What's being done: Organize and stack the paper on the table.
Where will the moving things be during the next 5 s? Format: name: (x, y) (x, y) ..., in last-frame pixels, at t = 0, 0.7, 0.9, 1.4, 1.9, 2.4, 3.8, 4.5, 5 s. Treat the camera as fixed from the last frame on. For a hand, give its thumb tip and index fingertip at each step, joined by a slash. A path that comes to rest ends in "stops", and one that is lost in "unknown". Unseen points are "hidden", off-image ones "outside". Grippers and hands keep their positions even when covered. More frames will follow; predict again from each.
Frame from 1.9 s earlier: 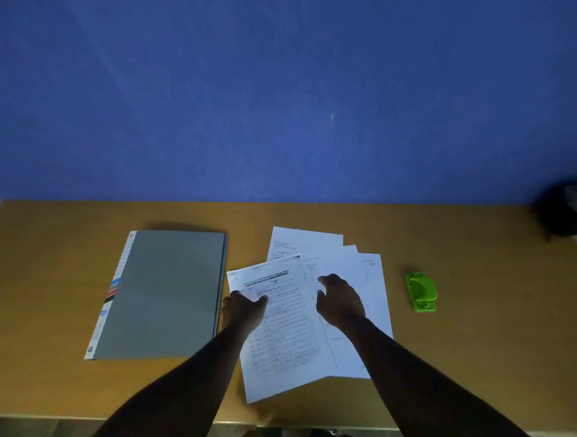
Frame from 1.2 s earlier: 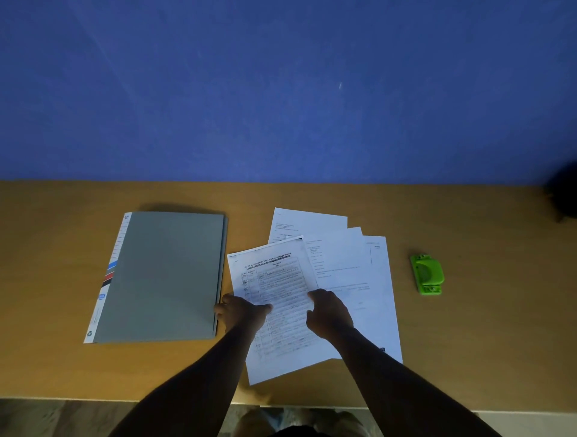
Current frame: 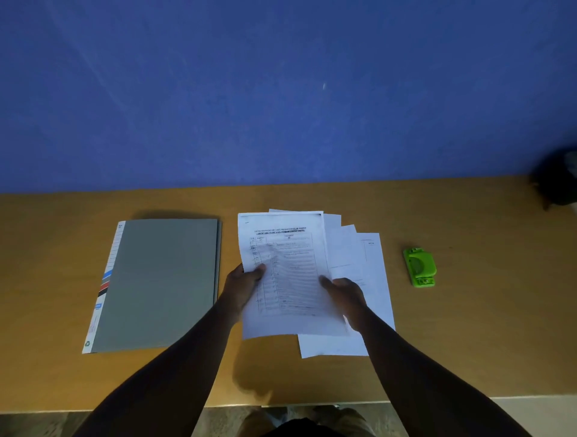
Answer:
paper with printed table (top of stack): (288, 275) (349, 271) (360, 278) (362, 289) (362, 290) (362, 294) (328, 276) (354, 272) (355, 275)
white sheet with text: (343, 270) (343, 270) (343, 270) (329, 264) (330, 260) (331, 261) hidden hidden hidden
white printed letter sheet: (332, 222) (332, 222) (332, 222) (332, 222) (332, 222) (332, 222) (332, 222) (332, 222) (296, 261)
left hand: (265, 266)/(266, 264) (285, 274)/(280, 271) (292, 278)/(269, 267) (321, 276)/(286, 262) (322, 278)/(288, 266) (320, 277)/(287, 270) (305, 251)/(303, 248) (283, 261)/(258, 259) (294, 271)/(255, 264)
right hand: (320, 275)/(326, 289) (381, 278)/(380, 279) (393, 284)/(392, 280) (395, 290)/(394, 286) (393, 290)/(393, 287) (391, 296)/(391, 291) (356, 272)/(369, 263) (390, 283)/(385, 275) (392, 286)/(387, 279)

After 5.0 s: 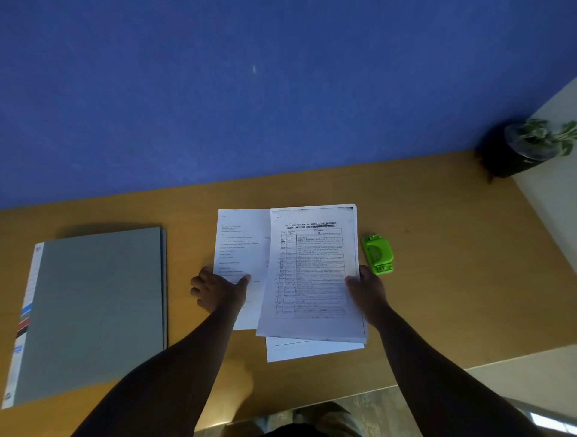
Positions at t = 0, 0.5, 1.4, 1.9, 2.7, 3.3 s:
paper with printed table (top of stack): (313, 272) (309, 269) (293, 239) (280, 247) (255, 252) (264, 267)
white printed letter sheet: (249, 267) (244, 265) (206, 253) (181, 262) (131, 259) hidden
left hand: (250, 276)/(207, 273) (250, 276)/(217, 273) (218, 250)/(213, 244) (204, 250)/(206, 246) (209, 252)/(223, 247) (243, 253)/(242, 242)
right hand: (350, 280)/(345, 272) (344, 277)/(340, 272) (318, 258)/(316, 252) (310, 261)/(308, 255) (285, 248)/(288, 246) (297, 253)/(304, 244)

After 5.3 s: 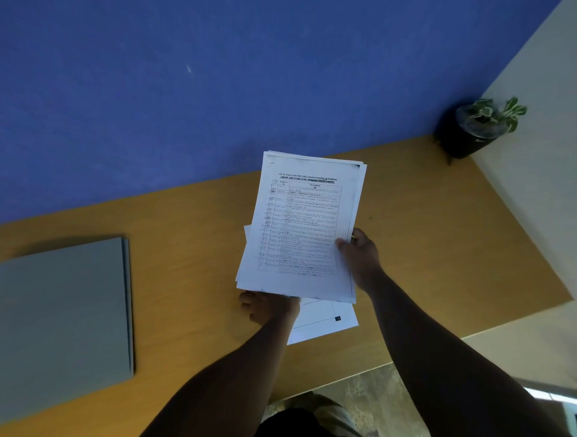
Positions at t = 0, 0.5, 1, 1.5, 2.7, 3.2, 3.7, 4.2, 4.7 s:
paper with printed table (top of stack): (305, 226) (299, 225) (278, 229) (250, 242) (223, 217) (219, 228) (219, 236) stops
white form with black square mark: (314, 311) (266, 275) (212, 235) (172, 255) hidden hidden hidden hidden hidden
right hand: (342, 241)/(338, 232) (334, 240)/(330, 231) (314, 240)/(311, 230) (290, 242)/(283, 234) (267, 226)/(263, 216) (261, 233)/(261, 219) (270, 239)/(269, 220) (262, 239)/(262, 220) (265, 236)/(261, 224)

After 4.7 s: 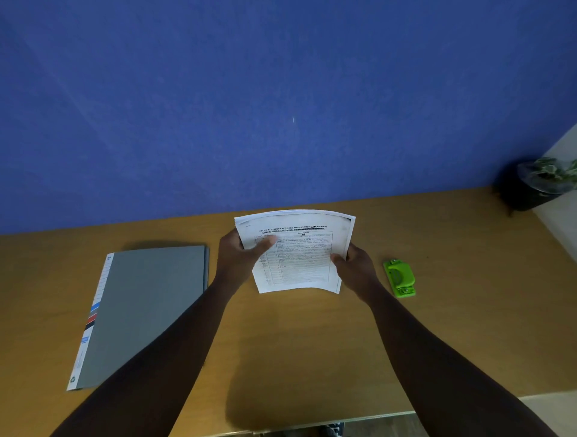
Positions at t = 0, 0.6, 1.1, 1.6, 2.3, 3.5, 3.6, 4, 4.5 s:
paper with printed table (top of stack): (297, 251) (298, 247) (299, 250) (299, 253) (319, 238) (287, 246) (283, 251) (283, 260) (285, 260)
left hand: (273, 239)/(267, 228) (271, 250)/(268, 240) (275, 259)/(271, 251) (274, 264)/(270, 258) (265, 250)/(264, 243) (253, 249)/(248, 240) (251, 252)/(245, 244) (246, 255)/(246, 246) (236, 249)/(238, 241)
right hand: (337, 256)/(333, 246) (333, 255)/(332, 246) (338, 259)/(336, 248) (332, 258)/(332, 251) (347, 248)/(343, 241) (342, 247)/(348, 238) (346, 247)/(353, 239) (336, 260)/(340, 252) (338, 261)/(336, 255)

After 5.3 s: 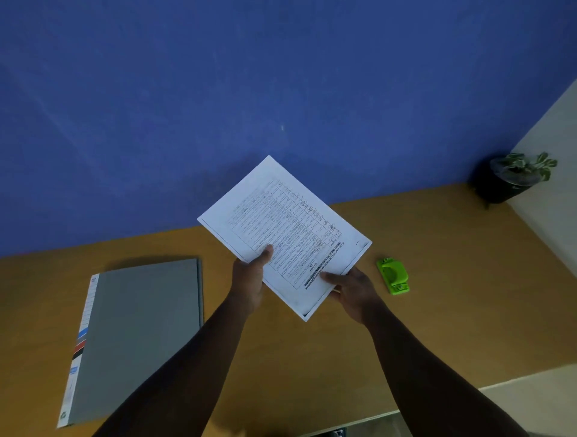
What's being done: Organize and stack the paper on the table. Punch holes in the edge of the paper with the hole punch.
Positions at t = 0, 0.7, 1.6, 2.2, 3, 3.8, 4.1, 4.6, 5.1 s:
paper with printed table (top of stack): (285, 235) (279, 263) (313, 245) (317, 244) (344, 275) (358, 290) (361, 290) stops
left hand: (274, 249)/(267, 242) (262, 269)/(262, 254) (298, 256)/(292, 244) (303, 256)/(297, 247) (333, 273)/(330, 265) (348, 289)/(344, 283) (351, 290)/(346, 282) stops
right hand: (321, 277)/(322, 262) (319, 268)/(320, 264) (346, 261)/(348, 252) (346, 262)/(348, 252) (390, 261)/(389, 257) (399, 265)/(401, 264) (400, 258)/(400, 261) (401, 253)/(397, 254) (400, 252)/(398, 257)

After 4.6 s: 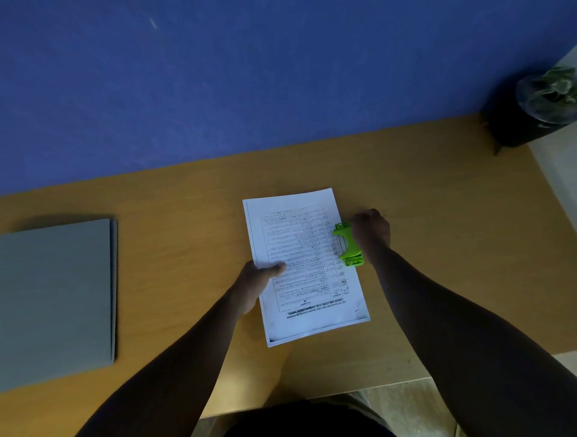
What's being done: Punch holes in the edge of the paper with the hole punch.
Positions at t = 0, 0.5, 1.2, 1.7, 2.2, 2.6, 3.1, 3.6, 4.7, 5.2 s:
paper with printed table (top of stack): (303, 264) (304, 263) (304, 262) (304, 262) (304, 262) (304, 262) (305, 262) (304, 263) (257, 254) (230, 260)
left hand: (289, 267)/(287, 255) (290, 267)/(289, 253) (289, 266)/(288, 253) (291, 267)/(289, 253) (291, 268)/(290, 252) (291, 266)/(289, 253) (291, 266)/(289, 254) (289, 267)/(287, 256) (242, 257)/(242, 243) (213, 260)/(216, 245)
right hand: (363, 217)/(361, 215) (362, 214)/(361, 219) (364, 213)/(371, 214) (367, 212)/(374, 215) (368, 213)/(375, 215) (370, 214)/(379, 217) (367, 211)/(381, 216) (364, 212)/(382, 216) (344, 196)/(362, 195) (200, 199)/(200, 185)

